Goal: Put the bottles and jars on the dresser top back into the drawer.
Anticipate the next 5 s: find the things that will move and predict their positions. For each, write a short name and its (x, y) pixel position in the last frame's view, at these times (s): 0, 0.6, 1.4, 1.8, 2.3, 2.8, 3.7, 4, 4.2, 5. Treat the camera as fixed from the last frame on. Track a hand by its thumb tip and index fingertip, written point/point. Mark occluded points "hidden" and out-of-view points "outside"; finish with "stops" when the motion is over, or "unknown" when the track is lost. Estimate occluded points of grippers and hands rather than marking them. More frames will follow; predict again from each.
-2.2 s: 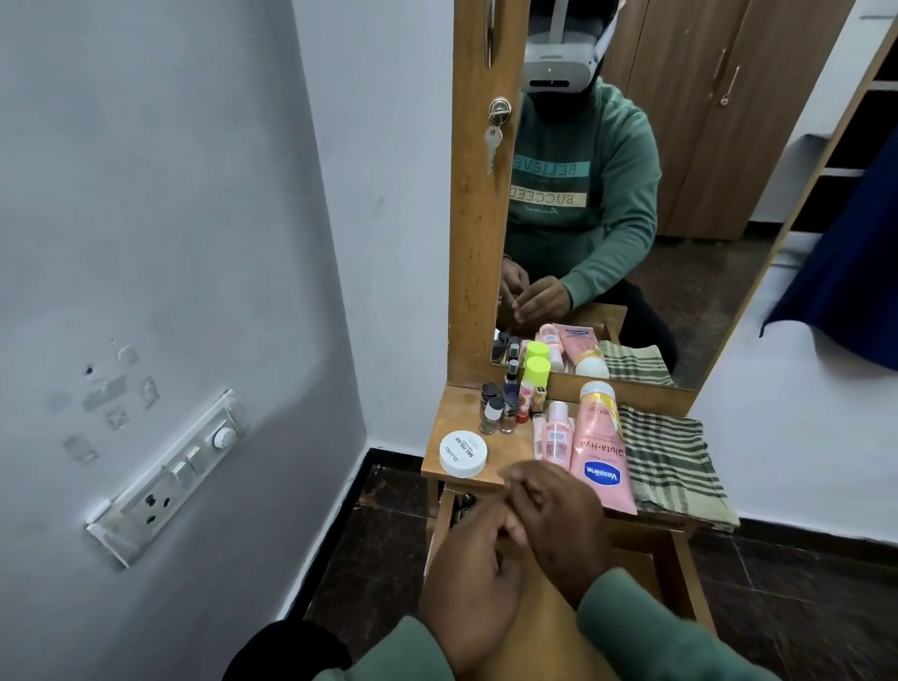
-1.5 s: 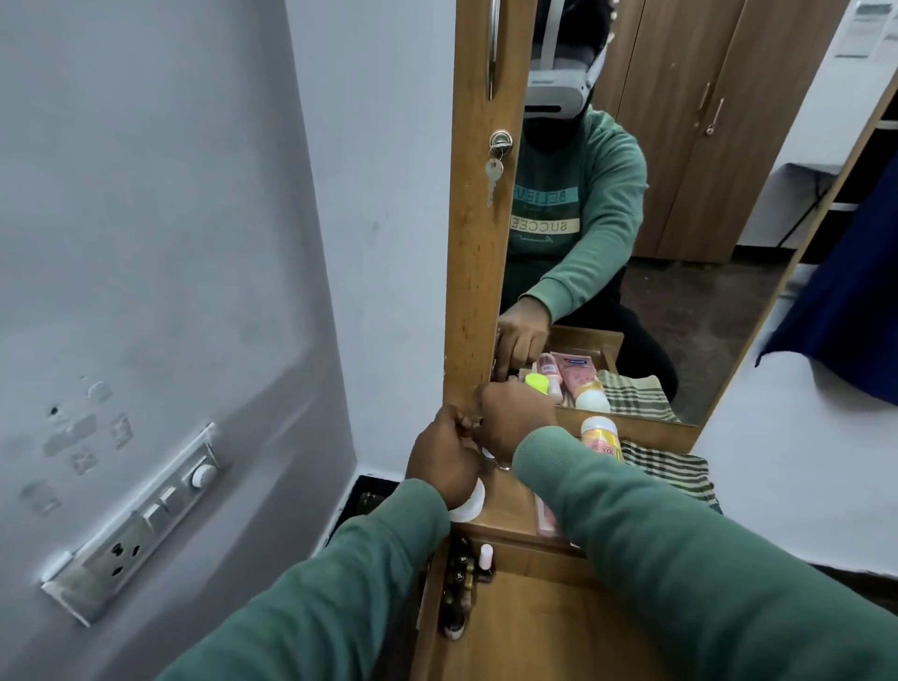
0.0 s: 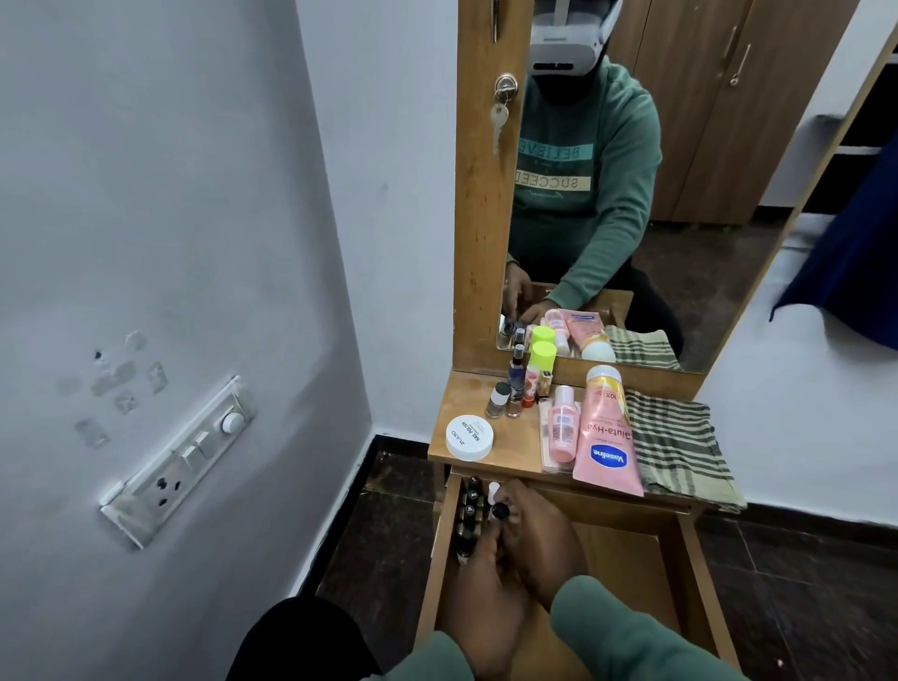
clear nail polish bottle with gray and black cap: (498, 399) (498, 399) (498, 399) (498, 399) (489, 394) (516, 546) (490, 535) stops
left hand: (527, 578)/(497, 513) (523, 592)/(508, 525) (485, 471)/(503, 435) (464, 431)/(476, 395) (462, 442)/(483, 407) (501, 597)/(519, 556) (503, 613)/(523, 575) (507, 614)/(523, 563) (511, 612)/(524, 556) (523, 521)/(534, 465)
right hand: (504, 525)/(496, 505) (508, 532)/(500, 530) (519, 433)/(516, 418) (512, 388)/(487, 379) (490, 389)/(483, 383) (513, 553)/(507, 541) (499, 552)/(506, 524) (504, 556)/(506, 533) (513, 558)/(509, 537) (523, 457)/(517, 450)

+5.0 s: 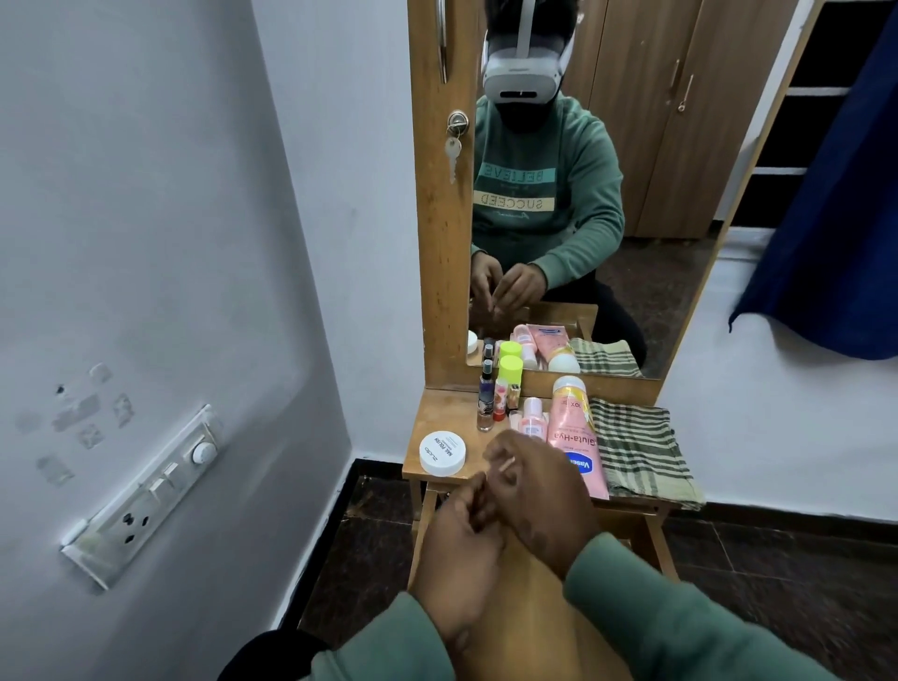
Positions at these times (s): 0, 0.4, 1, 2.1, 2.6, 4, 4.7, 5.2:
beige nail polish bottle with dark cap: (484, 416) (484, 416) (482, 410) (468, 567) (466, 569) (466, 562) stops
small blue bottle: (487, 386) (487, 386) (487, 386) (487, 386) (487, 386) (475, 378) (503, 534) (495, 528)
left hand: (495, 531)/(503, 475) (447, 443)/(439, 407) (454, 467)/(452, 437) (473, 643)/(501, 591) (472, 637)/(497, 597) (463, 408)/(468, 384) (510, 600)/(514, 531) (518, 605)/(520, 534)
right hand: (492, 468)/(486, 462) (497, 397)/(470, 391) (489, 399)/(478, 396) (471, 578)/(469, 557) (486, 579)/(477, 561) (486, 355)/(477, 356) (517, 519)/(511, 521) (509, 524)/(499, 520)

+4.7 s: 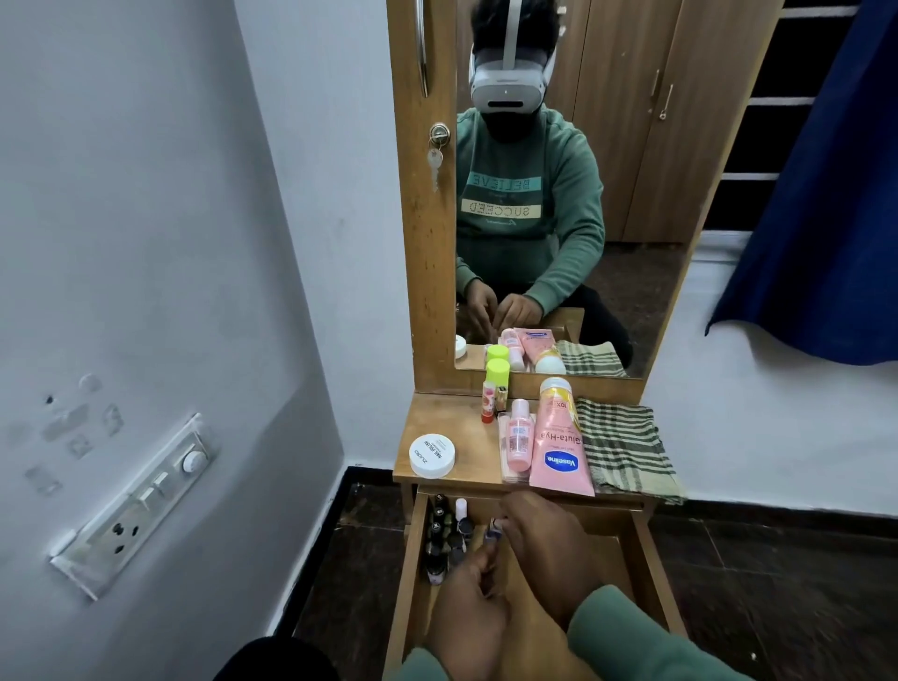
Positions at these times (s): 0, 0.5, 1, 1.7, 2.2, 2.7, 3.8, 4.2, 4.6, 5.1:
small blue bottle: (492, 534) (484, 528) (481, 525) (482, 516) stops
pink lip balm with red base: (488, 402) (488, 402) (488, 402) (488, 402) (487, 406) (485, 439) (483, 534) (486, 530) stops
left hand: (499, 598)/(503, 530) (508, 603)/(509, 533) (507, 602)/(507, 542) (489, 489)/(507, 443) (456, 435)/(467, 399) (468, 480)/(482, 437) (505, 610)/(501, 553) (505, 596)/(499, 542) (482, 472)/(481, 417) (461, 465)/(457, 419)
right hand: (505, 517)/(500, 520) (499, 524)/(488, 521) (499, 533)/(483, 515) (495, 437)/(484, 424) (491, 380)/(476, 386) (499, 440)/(472, 419) (489, 533)/(479, 519) (497, 534)/(488, 516) (510, 397)/(513, 393) (506, 387)/(514, 384)

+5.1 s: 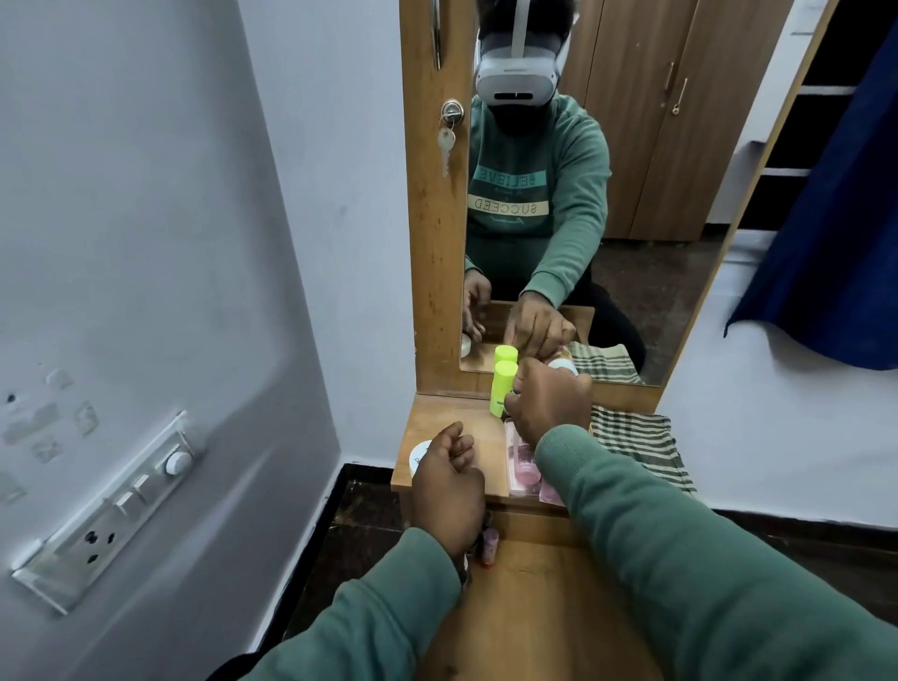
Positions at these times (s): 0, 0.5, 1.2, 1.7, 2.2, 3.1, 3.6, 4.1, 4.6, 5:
small brown cosmetic bottle: (508, 410) (507, 440) (495, 567) (491, 565) (489, 567) stops
lime green bottle: (502, 388) (502, 388) (502, 388) (502, 388) (502, 388) (504, 382) (518, 426) (537, 557) (530, 538) (524, 535)
left hand: (465, 476)/(462, 426) (482, 485)/(504, 432) (490, 634)/(507, 569) (498, 637)/(489, 554) (495, 601)/(517, 557) (506, 381)/(496, 365) (490, 429)/(509, 398) (513, 584)/(528, 525) (518, 585)/(522, 514) (523, 575)/(528, 518)
right hand: (514, 392)/(524, 388) (496, 442)/(496, 426) (484, 567)/(488, 557) (483, 563)/(482, 550) (491, 559)/(485, 547) (512, 378)/(516, 363) (525, 430)/(526, 399) (546, 576)/(541, 541) (538, 548)/(538, 516) (534, 548)/(527, 520)

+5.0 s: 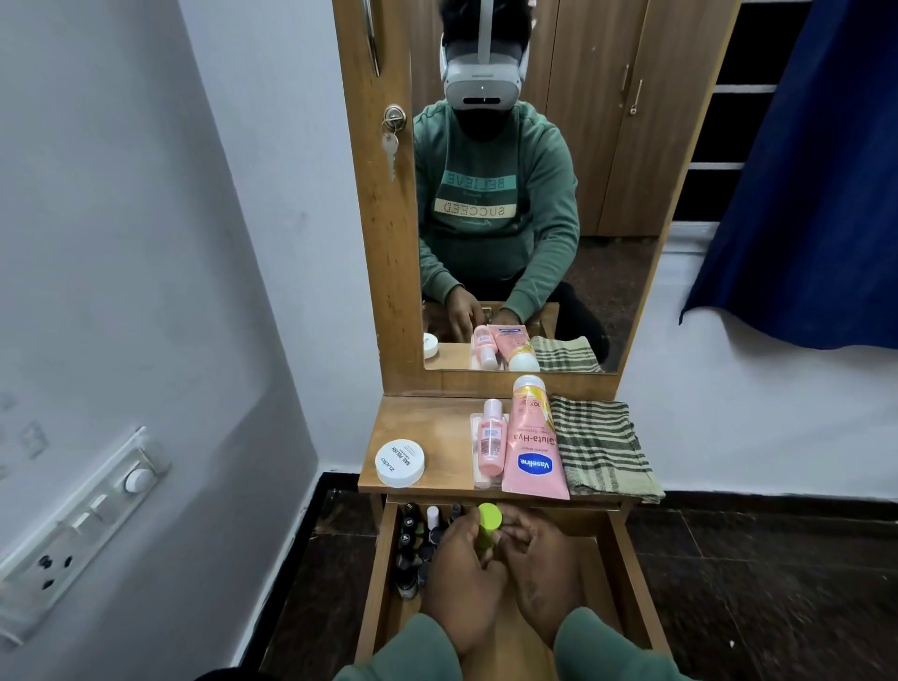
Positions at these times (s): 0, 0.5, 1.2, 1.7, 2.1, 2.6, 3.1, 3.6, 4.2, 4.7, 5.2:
round white jar: (400, 462) (400, 462) (400, 462) (401, 472) (419, 588) (424, 675) outside stops
left hand: (490, 564)/(494, 509) (482, 544)/(469, 493) (394, 485)/(374, 439) (390, 503)/(395, 467) (415, 633)/(411, 573) outside/(404, 625) (395, 637)/(397, 616) (400, 627)/(397, 615) (397, 626)/(405, 608) (501, 495)/(498, 491) (523, 497)/(513, 494)
right hand: (501, 538)/(494, 511) (501, 550)/(498, 510) (433, 456)/(413, 419) (423, 468)/(418, 447) (440, 584)/(435, 555) (440, 674)/(438, 659) outside/(432, 676) (435, 671)/(421, 658) (420, 653)/(407, 622) (524, 491)/(521, 477) (553, 479)/(566, 471)

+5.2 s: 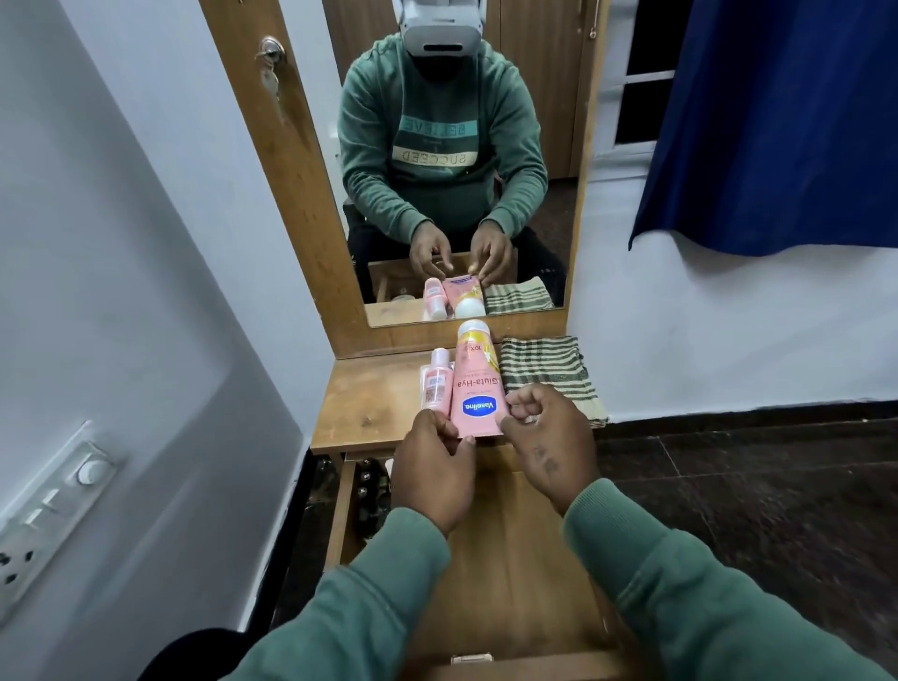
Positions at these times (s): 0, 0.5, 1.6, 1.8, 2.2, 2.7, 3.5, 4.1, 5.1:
pink Vaseline lotion tube: (477, 382) (486, 381) (537, 466) (543, 491) (543, 525) (533, 533) (547, 528) stops
left hand: (466, 438)/(454, 435) (475, 388)/(469, 381) (524, 447)/(522, 381) (536, 494)/(527, 398) (541, 533)/(524, 430) (526, 544)/(516, 460) (541, 548)/(532, 462) (550, 544)/(544, 508) (420, 390)/(419, 379)
right hand: (496, 417)/(507, 407) (503, 418)/(513, 403) (570, 526)/(575, 498) (577, 563)/(582, 535) (568, 585)/(578, 549) (544, 575)/(544, 533) (529, 570)/(545, 539) (530, 575)/(548, 551) (453, 397)/(465, 369)

